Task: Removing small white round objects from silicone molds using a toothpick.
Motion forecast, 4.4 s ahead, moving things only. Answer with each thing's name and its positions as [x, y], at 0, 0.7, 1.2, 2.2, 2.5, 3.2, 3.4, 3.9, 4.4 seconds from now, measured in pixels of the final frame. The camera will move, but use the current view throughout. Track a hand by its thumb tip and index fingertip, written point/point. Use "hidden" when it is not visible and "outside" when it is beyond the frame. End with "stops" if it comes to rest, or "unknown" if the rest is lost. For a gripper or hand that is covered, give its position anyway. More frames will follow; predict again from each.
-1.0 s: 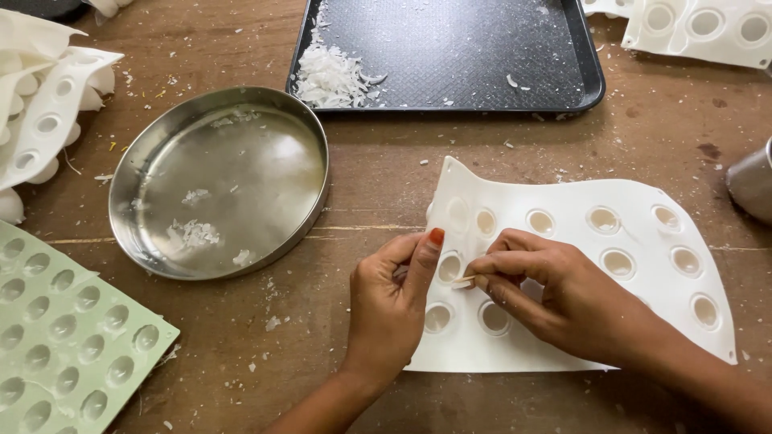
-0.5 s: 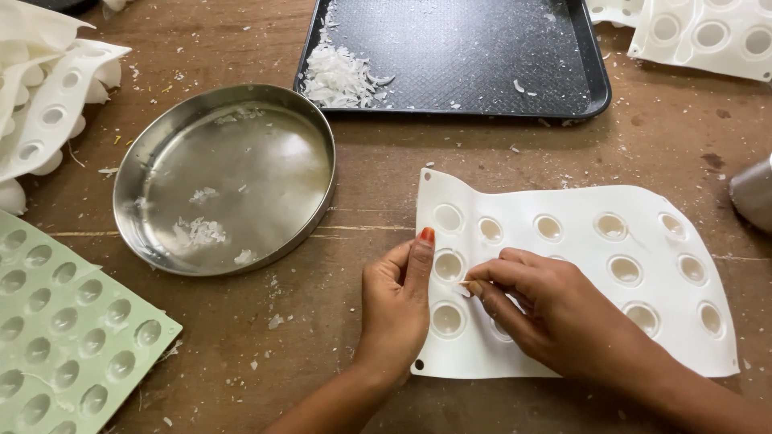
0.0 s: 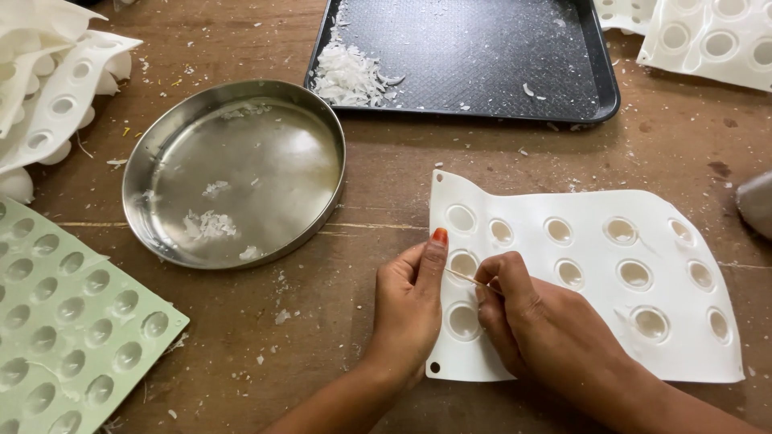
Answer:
white silicone mold with round cavities: [584, 283] [584, 284] [582, 284] [575, 294] [560, 293] [587, 283] [586, 283] [585, 271] [583, 275]
wooden toothpick: [470, 280] [520, 259] [505, 283] [482, 17] [418, 12] [521, 238] [525, 242] [497, 318] [484, 318]
left hand: [438, 239]/[468, 259] [435, 237]/[465, 259] [440, 239]/[469, 266] [442, 236]/[463, 267] [434, 234]/[459, 261] [445, 231]/[472, 253] [447, 230]/[470, 253] [465, 239]/[470, 234] [445, 239]/[460, 243]
right hand: [484, 299]/[485, 271] [483, 291]/[515, 279] [487, 288]/[507, 279] [448, 90]/[470, 80] [414, 63]/[425, 49] [537, 263]/[532, 240] [543, 267]/[539, 253] [512, 340]/[527, 331] [489, 340]/[506, 335]

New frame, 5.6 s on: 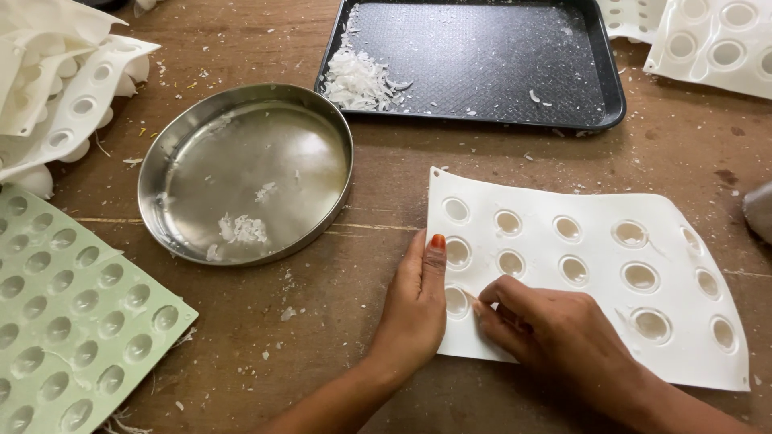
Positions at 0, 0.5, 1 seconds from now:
wooden toothpick: [474, 299] [472, 283] [487, 284]
left hand: [440, 240]/[449, 238] [432, 240]/[430, 232] [438, 244]/[433, 233]
right hand: [484, 316]/[487, 306] [497, 298]/[487, 277] [489, 303]/[476, 273]

